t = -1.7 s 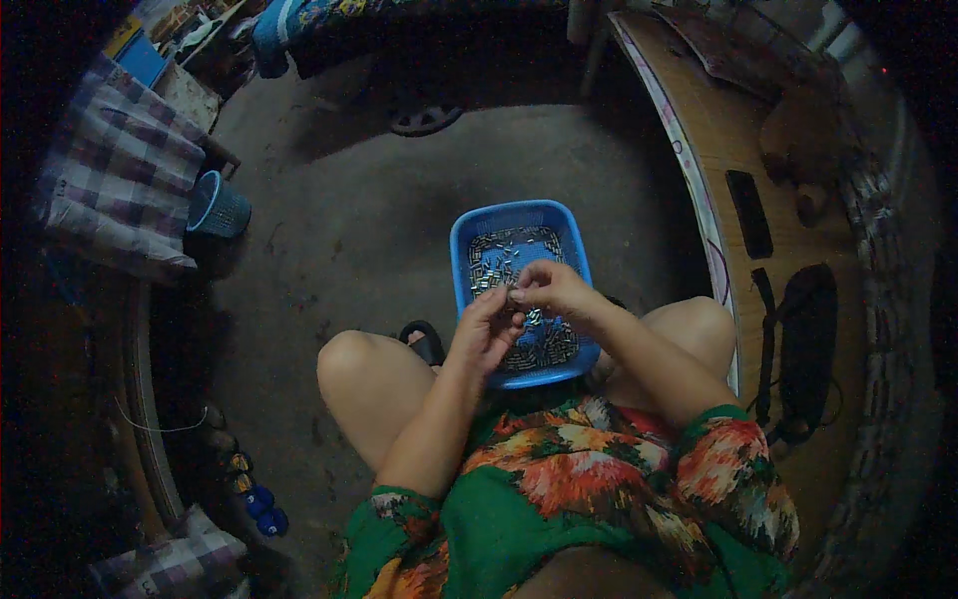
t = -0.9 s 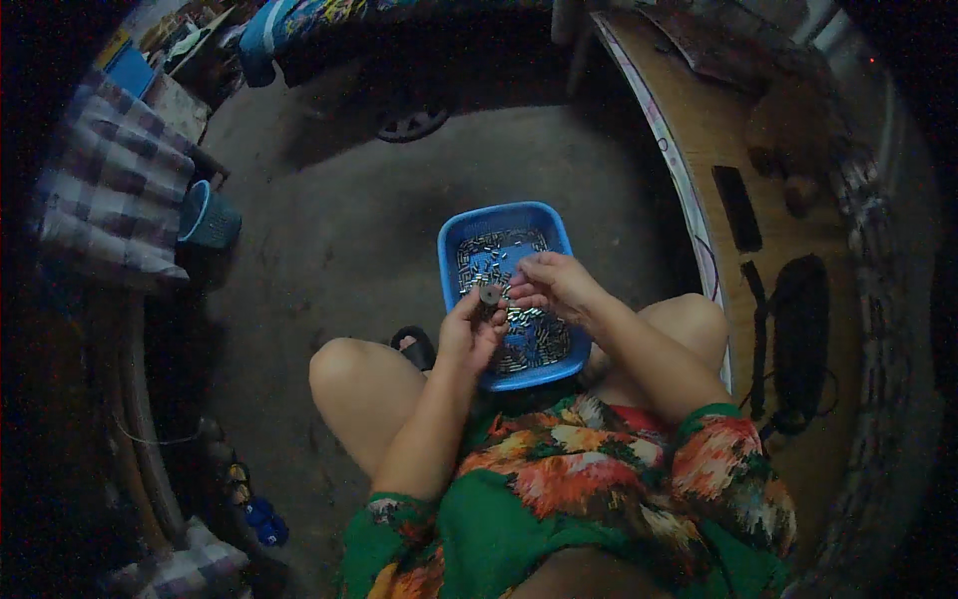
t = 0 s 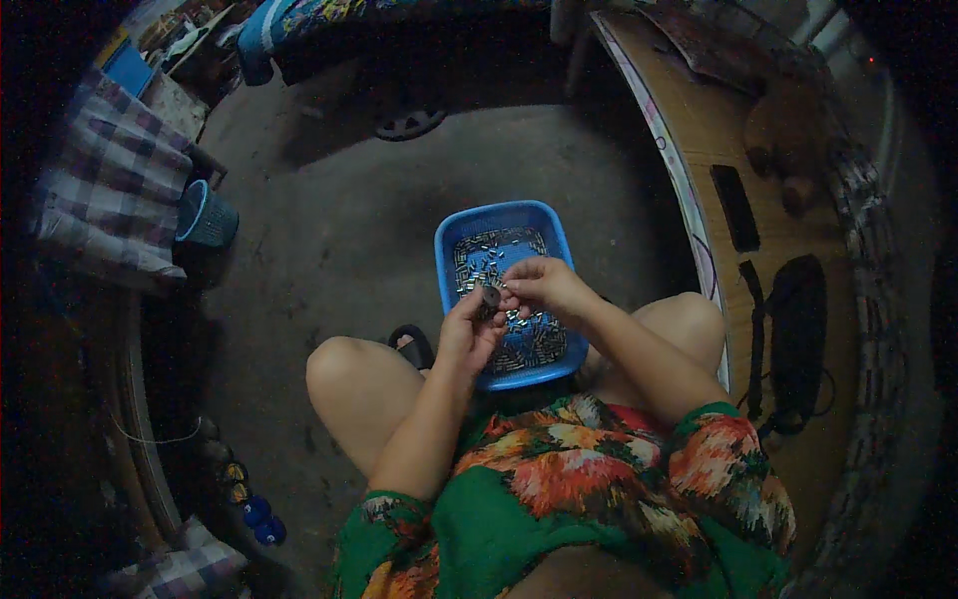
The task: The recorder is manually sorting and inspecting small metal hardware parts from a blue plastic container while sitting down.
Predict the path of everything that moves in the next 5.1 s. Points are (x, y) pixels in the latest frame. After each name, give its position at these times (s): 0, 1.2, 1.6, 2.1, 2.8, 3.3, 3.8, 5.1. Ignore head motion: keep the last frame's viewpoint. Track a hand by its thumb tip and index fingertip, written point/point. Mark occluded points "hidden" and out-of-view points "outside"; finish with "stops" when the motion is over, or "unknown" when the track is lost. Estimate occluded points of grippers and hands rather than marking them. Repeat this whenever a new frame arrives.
round dark metal cylinder: (489, 298) (496, 300) (458, 298) (441, 301) (438, 298) (442, 295) (446, 293) (486, 275)
left hand: (478, 287)/(499, 291) (485, 289)/(503, 297) (445, 280)/(464, 290) (424, 284)/(447, 292) (421, 281)/(443, 291) (427, 277)/(446, 289) (433, 274)/(451, 287) (468, 265)/(492, 287)
right hand: (510, 282)/(505, 283) (503, 301)/(500, 292) (508, 269)/(506, 251) (480, 266)/(477, 244) (470, 328)/(470, 309) (499, 360)/(484, 346) (510, 294)/(508, 288) (504, 264)/(495, 259)

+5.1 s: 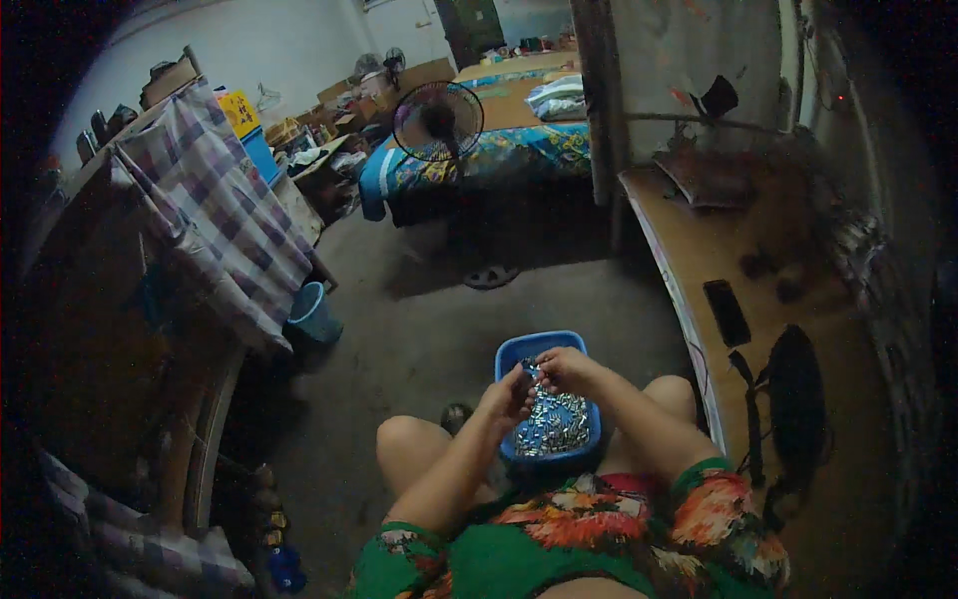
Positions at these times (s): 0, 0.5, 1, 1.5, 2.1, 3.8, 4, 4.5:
round dark metal cylinder: (528, 370) (529, 371) (550, 376) (552, 374) (524, 378) (533, 386) stops
left hand: (517, 362)/(533, 380) (518, 355)/(537, 369) (542, 370)/(551, 375) (541, 366)/(552, 369) (511, 367)/(530, 376) (523, 377)/(538, 385) stops
right hand: (543, 365)/(538, 362) (553, 368)/(550, 373) (549, 381)/(538, 386) (553, 387)/(547, 390) (548, 370)/(541, 373) (539, 379)/(540, 380) (553, 369)/(546, 374) (548, 376)/(544, 379)

